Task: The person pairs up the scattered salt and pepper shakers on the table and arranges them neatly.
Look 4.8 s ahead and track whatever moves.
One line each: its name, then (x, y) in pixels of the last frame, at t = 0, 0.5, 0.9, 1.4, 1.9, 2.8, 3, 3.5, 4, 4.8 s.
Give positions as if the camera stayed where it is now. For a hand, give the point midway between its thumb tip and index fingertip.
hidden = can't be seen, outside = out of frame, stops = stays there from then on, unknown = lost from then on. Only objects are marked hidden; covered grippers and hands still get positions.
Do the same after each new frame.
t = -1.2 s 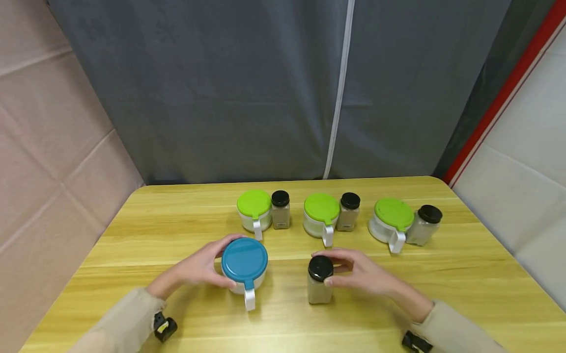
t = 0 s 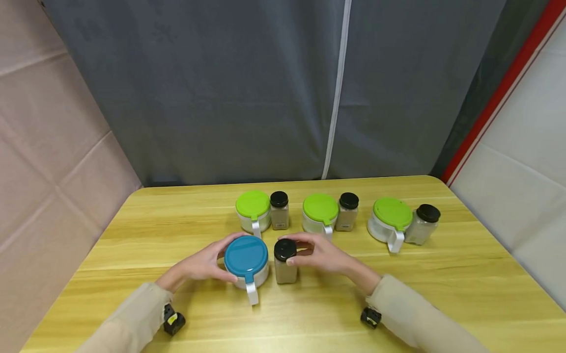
left hand: (242, 257) (242, 256) (241, 255) (241, 251) (236, 224) (288, 260) (316, 280) (357, 289) (366, 263) (375, 236)
right hand: (284, 252) (277, 249) (276, 249) (276, 249) (296, 239) (368, 226) (394, 222) (440, 213) (459, 213) (448, 217)

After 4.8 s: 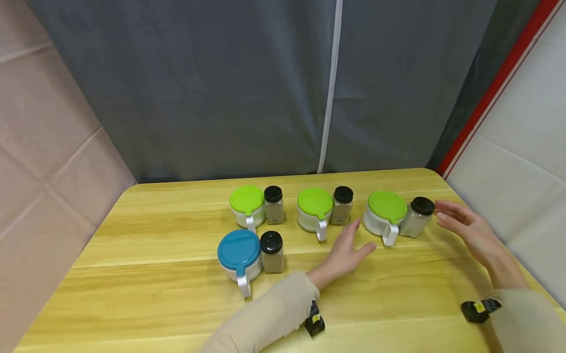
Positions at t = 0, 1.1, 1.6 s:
left hand: (369, 230) (377, 206) (381, 204)
right hand: (442, 211) (427, 209) (426, 207)

